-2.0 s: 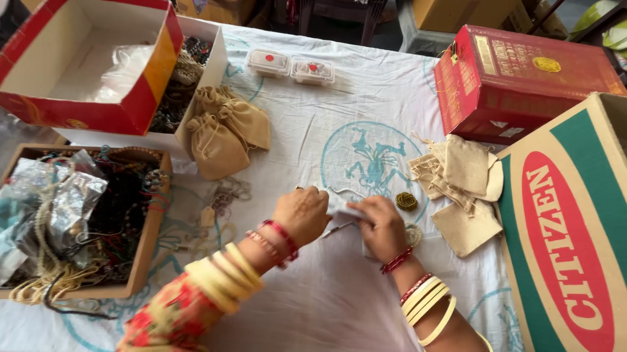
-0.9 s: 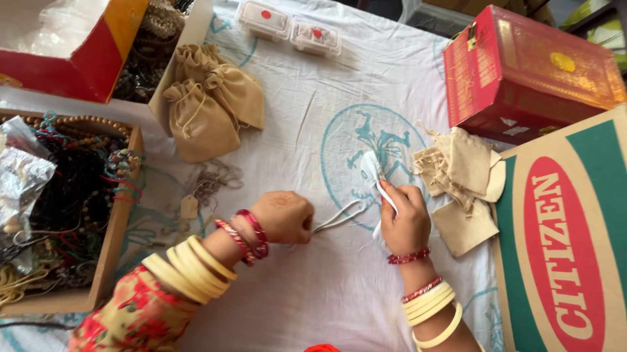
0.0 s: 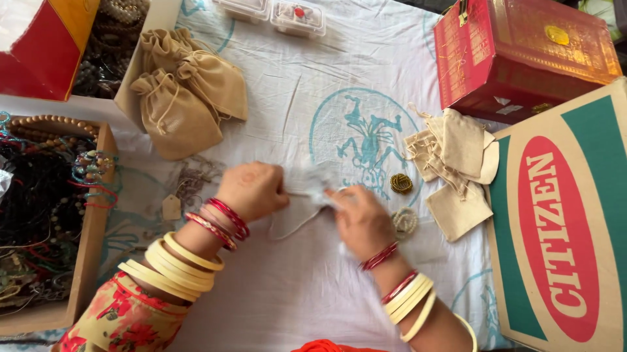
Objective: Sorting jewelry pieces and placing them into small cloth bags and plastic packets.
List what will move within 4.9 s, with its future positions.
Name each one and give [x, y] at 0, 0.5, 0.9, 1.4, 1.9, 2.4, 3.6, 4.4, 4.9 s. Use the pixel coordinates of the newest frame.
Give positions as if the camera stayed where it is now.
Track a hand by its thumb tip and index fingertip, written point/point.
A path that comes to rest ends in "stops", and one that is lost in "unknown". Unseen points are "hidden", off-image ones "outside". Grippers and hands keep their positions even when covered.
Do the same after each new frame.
white wiping cloth: [319, 191] [309, 178] [318, 178] [341, 167] [392, 147] [385, 137] stops
white bead strand: [299, 213] [310, 205] [319, 199] [322, 201] [336, 194] [326, 179] [374, 222] [374, 212] [344, 202]
left hand: [288, 200]/[275, 195] [291, 186]/[284, 179] [304, 211]/[294, 208] [294, 218]/[289, 211] [296, 216]/[290, 207] [327, 165]/[312, 160] [356, 226]/[379, 226] [350, 237]/[374, 205] [347, 208]/[340, 199]
right hand: [341, 211]/[327, 191] [332, 204]/[316, 184] [348, 203]/[328, 182] [366, 196]/[349, 179] [406, 168]/[401, 144] [334, 168]/[326, 159] [378, 201]/[388, 203] [364, 225]/[371, 217] [359, 199]/[358, 172]

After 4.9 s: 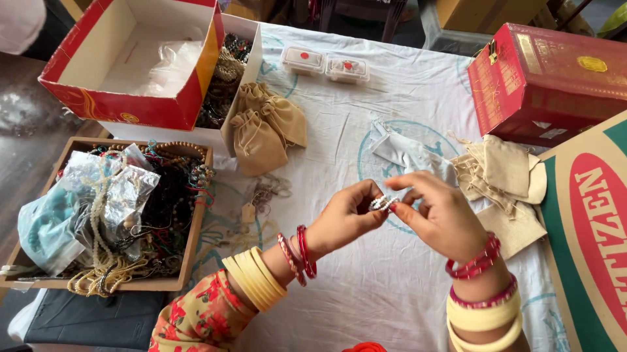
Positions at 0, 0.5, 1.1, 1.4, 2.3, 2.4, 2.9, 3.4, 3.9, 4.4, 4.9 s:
white wiping cloth: [411, 154] [411, 154] [411, 154] [411, 154] [410, 150] [440, 138] [571, 272] [433, 262] stops
white bead strand: [382, 203] [368, 200] [439, 237] [444, 239] [427, 221] stops
grey bead strand: hidden hidden hidden hidden hidden hidden hidden hidden hidden [384, 177] [436, 203]
pale pink bead strand with tag: [263, 195] [263, 195] [263, 195] [263, 195] [263, 195] [263, 195] [263, 195] [263, 195] [276, 196] [328, 190] [328, 198]
left hand: [386, 216]/[380, 208] [369, 203]/[367, 200] [377, 211]/[372, 189] [383, 217]/[380, 196] unknown
right hand: [395, 204]/[393, 183] [375, 212]/[371, 201] [440, 237]/[442, 239] [450, 235]/[452, 236] [439, 163]/[425, 144] [476, 162]/[463, 143] [593, 289]/[576, 284] [393, 248]/[389, 231] [305, 183]/[303, 174] [417, 179]/[412, 170] [469, 166]/[466, 165]

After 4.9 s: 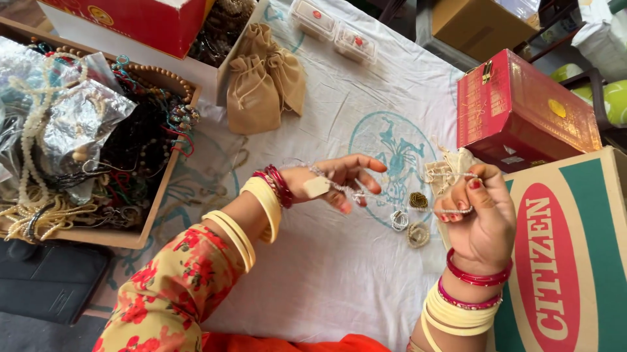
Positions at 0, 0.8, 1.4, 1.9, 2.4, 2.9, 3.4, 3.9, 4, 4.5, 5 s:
white wiping cloth: [487, 279] [487, 279] [487, 279] [487, 279] [487, 279] [487, 279] [446, 260] [305, 171] [321, 150] [360, 145] [346, 144]
grey bead strand: [441, 211] [366, 178] [368, 174] [377, 192] [392, 188] [361, 199] [343, 197] [348, 221] [348, 214] [346, 220] [342, 218]
pale pink bead strand with tag: [333, 185] [335, 172] [327, 165] [287, 120] [245, 150] stops
left hand: [354, 212]/[384, 173] [354, 165]/[380, 175] [375, 179]/[373, 174] [302, 99]/[311, 119] [386, 199]/[391, 195] [346, 183]/[345, 168] [335, 264]/[336, 255] [331, 274]/[329, 264] [332, 274]/[331, 260] [323, 272]/[327, 251] [317, 268]/[311, 265]
right hand: [476, 183]/[473, 181] [373, 184]/[375, 174] [376, 184]/[382, 177] [395, 181]/[399, 176] [404, 186]/[403, 178] [476, 246]/[494, 227] [484, 252]/[505, 235] [361, 189]/[345, 179] [375, 178]/[363, 160] [363, 196]/[362, 176] [369, 193]/[363, 175]

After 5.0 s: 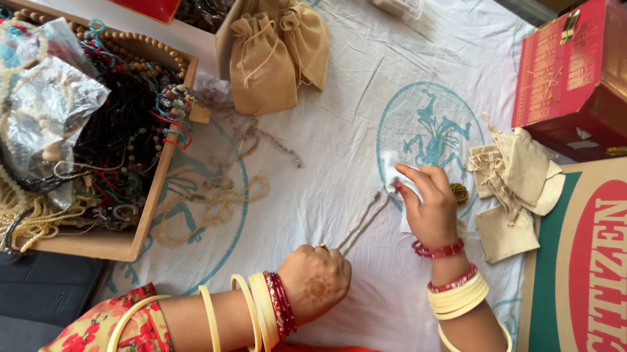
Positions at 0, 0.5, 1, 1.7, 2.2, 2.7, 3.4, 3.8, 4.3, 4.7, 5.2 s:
white wiping cloth: [392, 174] [399, 178] [403, 191] [428, 189] [443, 190] [373, 180] [367, 209] [402, 199] [444, 201] [507, 274] [505, 311]
grey bead strand: [363, 221] [359, 229] [359, 229] [360, 251] [362, 240] [363, 229] [361, 228] [362, 229] [365, 225] [367, 219] [352, 230]
left hand: [328, 277]/[323, 272] [324, 277]/[314, 282] [344, 279]/[320, 276] [379, 214]/[364, 209] [391, 220]/[379, 216] [334, 258]/[327, 254] [330, 257]/[323, 254] [324, 259]/[317, 253] [323, 260]/[316, 253] [327, 258]/[327, 247] [348, 241]/[346, 230]
right hand: [399, 192]/[394, 171] [399, 195]/[399, 174] [407, 186]/[409, 171] [452, 184]/[452, 173] [467, 190]/[469, 181] [392, 191]/[383, 175] [381, 235]/[374, 215] [415, 210]/[414, 201] [448, 213]/[455, 196] [503, 285]/[531, 272] [358, 233]/[360, 223]

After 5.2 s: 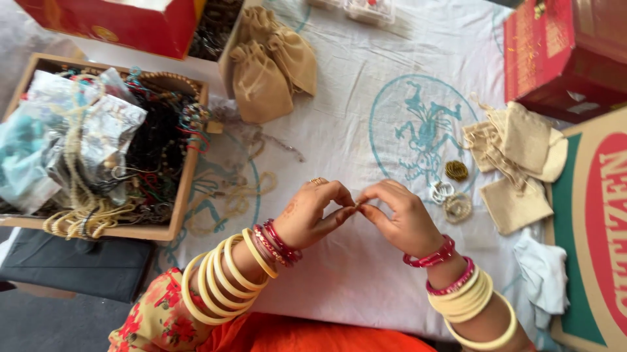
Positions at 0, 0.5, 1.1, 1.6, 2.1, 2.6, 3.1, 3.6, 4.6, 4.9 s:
grey bead strand: [356, 205] [360, 196] [364, 216] [362, 218] [354, 197] [357, 212] [349, 213] [357, 201] [431, 140] [431, 140]
pale pink bead strand with tag: [261, 138] [261, 138] [261, 138] [261, 138] [261, 138] [261, 138] [261, 138] [261, 138] [261, 138] [251, 151]
left hand: [352, 214]/[348, 204] [343, 199]/[351, 201] [355, 219]/[358, 219] [358, 215]/[361, 208] [345, 202]/[353, 191] [354, 227]/[350, 217] [349, 221]/[341, 210] [351, 211]/[351, 199] [317, 180]/[272, 133] [305, 181]/[293, 154]
right hand: [363, 209]/[364, 200] [370, 197]/[371, 191] [369, 202]/[382, 201] [365, 226]/[374, 220] [358, 213]/[361, 208] [362, 215]/[367, 209] [354, 217]/[350, 207] [361, 208]/[360, 199] [503, 154]/[502, 143] [513, 215]/[516, 201]

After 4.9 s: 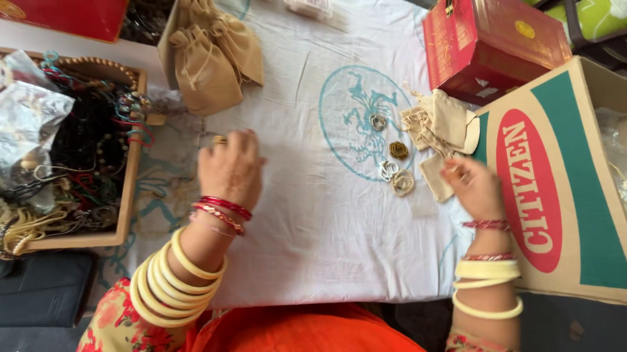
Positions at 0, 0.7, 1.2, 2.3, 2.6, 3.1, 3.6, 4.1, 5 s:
white bead strand: [389, 170] [389, 170] [389, 170] [389, 170] [383, 168] [375, 165] [360, 180] [354, 188] [313, 194]
small clear plastic packet: [423, 205] [404, 215] [328, 180] [311, 173] [308, 177] [309, 177] [302, 187] [301, 188] [310, 194]
left hand: [263, 161]/[247, 134] [297, 187]/[296, 175] [308, 171]/[326, 161] [309, 193]/[315, 156] [315, 188]/[318, 163] [314, 191]/[318, 158] [311, 193]/[312, 152] [315, 194]/[312, 180] [323, 202]/[323, 181]
right hand: [444, 173]/[445, 162] [404, 203]/[419, 189] [341, 198]/[343, 197] [315, 189]/[313, 183] [346, 162]/[347, 151] [378, 162]/[375, 153] [360, 178]/[357, 160] [356, 183]/[351, 170] [322, 192]/[322, 182]

